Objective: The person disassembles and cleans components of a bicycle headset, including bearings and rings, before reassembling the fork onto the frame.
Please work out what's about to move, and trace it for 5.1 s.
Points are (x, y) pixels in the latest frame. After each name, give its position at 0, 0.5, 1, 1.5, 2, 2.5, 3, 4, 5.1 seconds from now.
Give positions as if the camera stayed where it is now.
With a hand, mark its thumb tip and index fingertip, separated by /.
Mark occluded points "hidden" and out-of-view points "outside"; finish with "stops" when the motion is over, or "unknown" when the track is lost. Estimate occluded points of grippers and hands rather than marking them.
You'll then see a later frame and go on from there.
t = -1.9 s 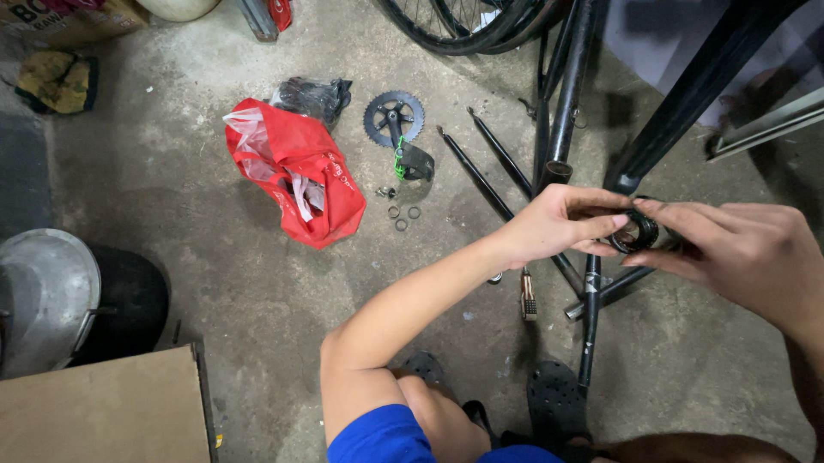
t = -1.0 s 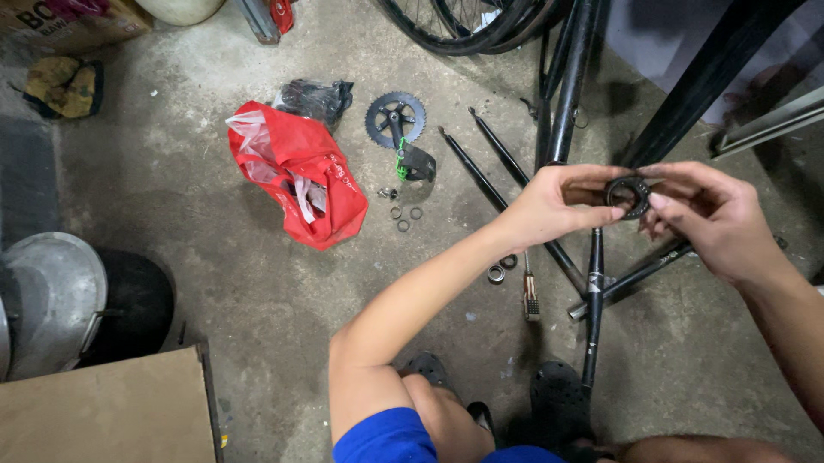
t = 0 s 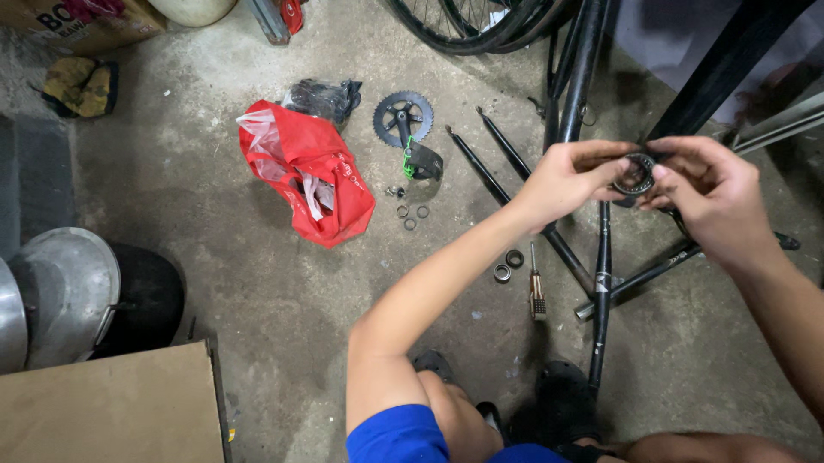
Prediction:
black headset cup with ball bearing: (633, 174) (629, 162) (554, 108) (563, 112) (568, 121) (593, 130) (591, 128) (598, 130) (601, 129)
left hand: (623, 164)/(638, 149) (619, 151)/(631, 135) (534, 108)/(548, 92) (540, 110)/(557, 98) (548, 115)/(567, 103) (569, 121)/(589, 111) (567, 120)/(587, 111) (580, 119)/(594, 113) (585, 128)/(591, 111)
right hand: (656, 171)/(650, 149) (662, 156)/(655, 136) (598, 154)/(627, 90) (587, 137)/(583, 100) (608, 134)/(618, 92) (591, 158)/(598, 104) (589, 163)/(595, 103) (621, 129)/(610, 116) (618, 126)/(611, 117)

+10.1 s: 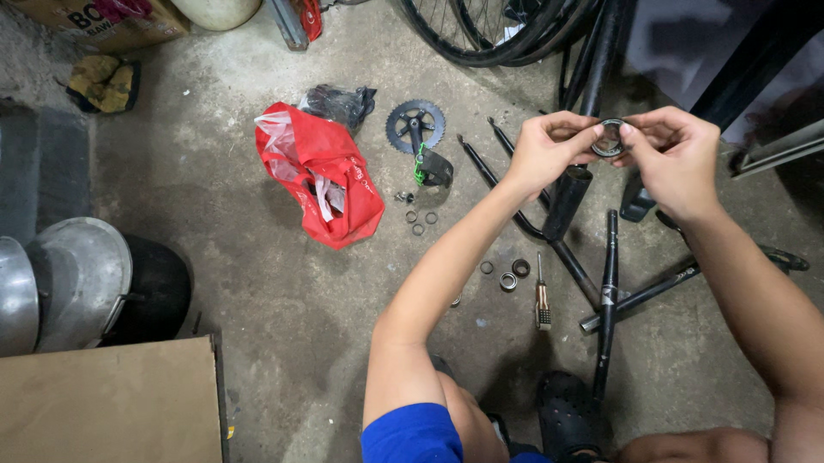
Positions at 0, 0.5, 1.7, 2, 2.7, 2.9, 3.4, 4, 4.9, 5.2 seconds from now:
black headset cup with ball bearing: (609, 138) (612, 135) (611, 125) (616, 137) (620, 139) (619, 141) (625, 140) (629, 162) (603, 134) (595, 134)
thin dark retaining ring: hidden hidden hidden hidden hidden hidden hidden hidden (654, 140) (673, 137)
left hand: (597, 129)/(600, 124) (603, 129)/(605, 119) (591, 128)/(599, 111) (593, 132)/(605, 117) (596, 126)/(610, 126) (597, 129)/(609, 126) (601, 136)/(610, 120) (606, 164)/(607, 145) (583, 132)/(596, 113) (577, 127)/(597, 114)
right hand: (624, 125)/(622, 124) (627, 125)/(630, 123) (627, 124)/(629, 114) (629, 124)/(626, 111) (637, 123)/(631, 123) (634, 124)/(629, 123) (618, 137)/(615, 118) (615, 168)/(615, 143) (663, 134)/(651, 93) (660, 138)/(649, 143)

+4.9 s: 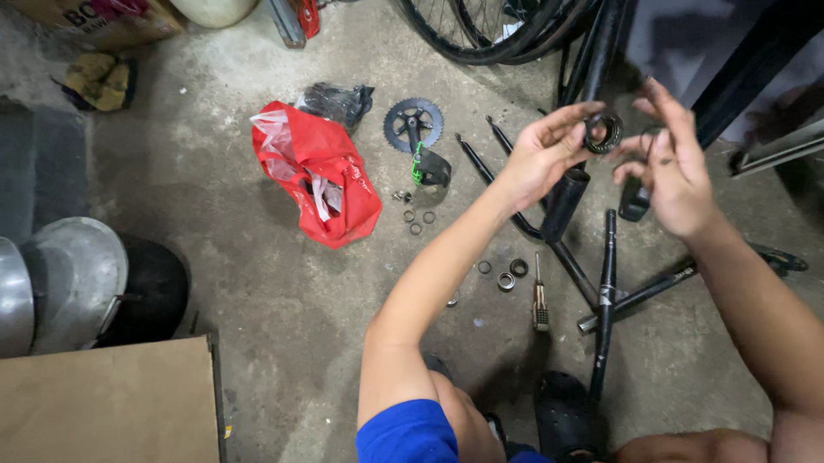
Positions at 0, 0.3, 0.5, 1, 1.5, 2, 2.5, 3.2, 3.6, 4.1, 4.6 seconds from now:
black headset cup with ball bearing: (601, 132) (593, 133) (593, 133) (604, 141) (615, 138) (620, 138) (622, 139) (645, 230) (600, 242) (570, 233) (581, 242)
black straight handlebar: (606, 301) (606, 301) (606, 301) (606, 301) (606, 301) (606, 301) (606, 301) (604, 303) (611, 309) (711, 321) (718, 337)
thin dark retaining ring: (653, 139) (672, 135) (661, 142) (630, 132) hidden hidden hidden hidden hidden hidden hidden
left hand: (581, 131)/(595, 111) (575, 126)/(595, 112) (571, 123)/(596, 111) (584, 123)/(608, 118) (591, 121)/(619, 115) (600, 124)/(623, 116) (614, 139)/(625, 117) (641, 227)/(649, 214) (600, 238)/(605, 226) (571, 232)/(575, 221) (579, 238)/(585, 227)
right hand: (662, 133)/(650, 91) (659, 136)/(648, 141) (675, 143)/(640, 138) (638, 126)/(627, 98) (635, 119)/(634, 109) (634, 124)/(639, 105) (628, 122)/(627, 108) (606, 259)/(612, 245) (593, 304)/(619, 294) (693, 329)/(723, 304) (594, 276)/(599, 267)

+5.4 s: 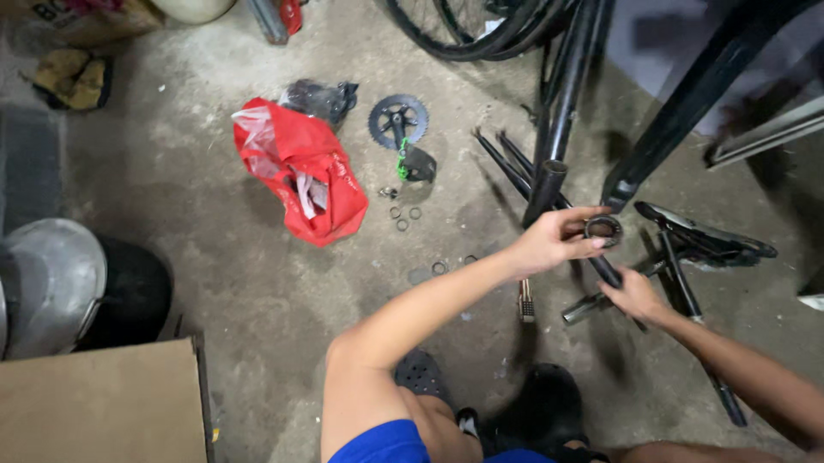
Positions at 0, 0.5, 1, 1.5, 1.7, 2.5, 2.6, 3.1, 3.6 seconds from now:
black headset cup with ball bearing: (603, 231) (613, 193) (539, 137) (551, 178) (564, 197) (615, 222) (617, 225) (628, 227) (629, 225)
black bicycle fork: (556, 208) (664, 277) (700, 226) (756, 95) (750, 94) outside outside outside outside
left hand: (601, 243)/(611, 211) (613, 209)/(619, 169) (541, 148)/(543, 126) (553, 196)/(556, 153) (569, 209)/(577, 175) (622, 238)/(629, 202) (626, 242)/(634, 205) (644, 250)/(652, 209) (642, 251)/(643, 211)
right hand: (596, 280)/(606, 273) (677, 376)/(689, 360) (704, 341)/(719, 329) (667, 201)/(685, 200) (670, 176)/(698, 163) (749, 99)/(769, 111) (727, 109)/(750, 114) (729, 122)/(749, 126) (704, 130)/(719, 147)

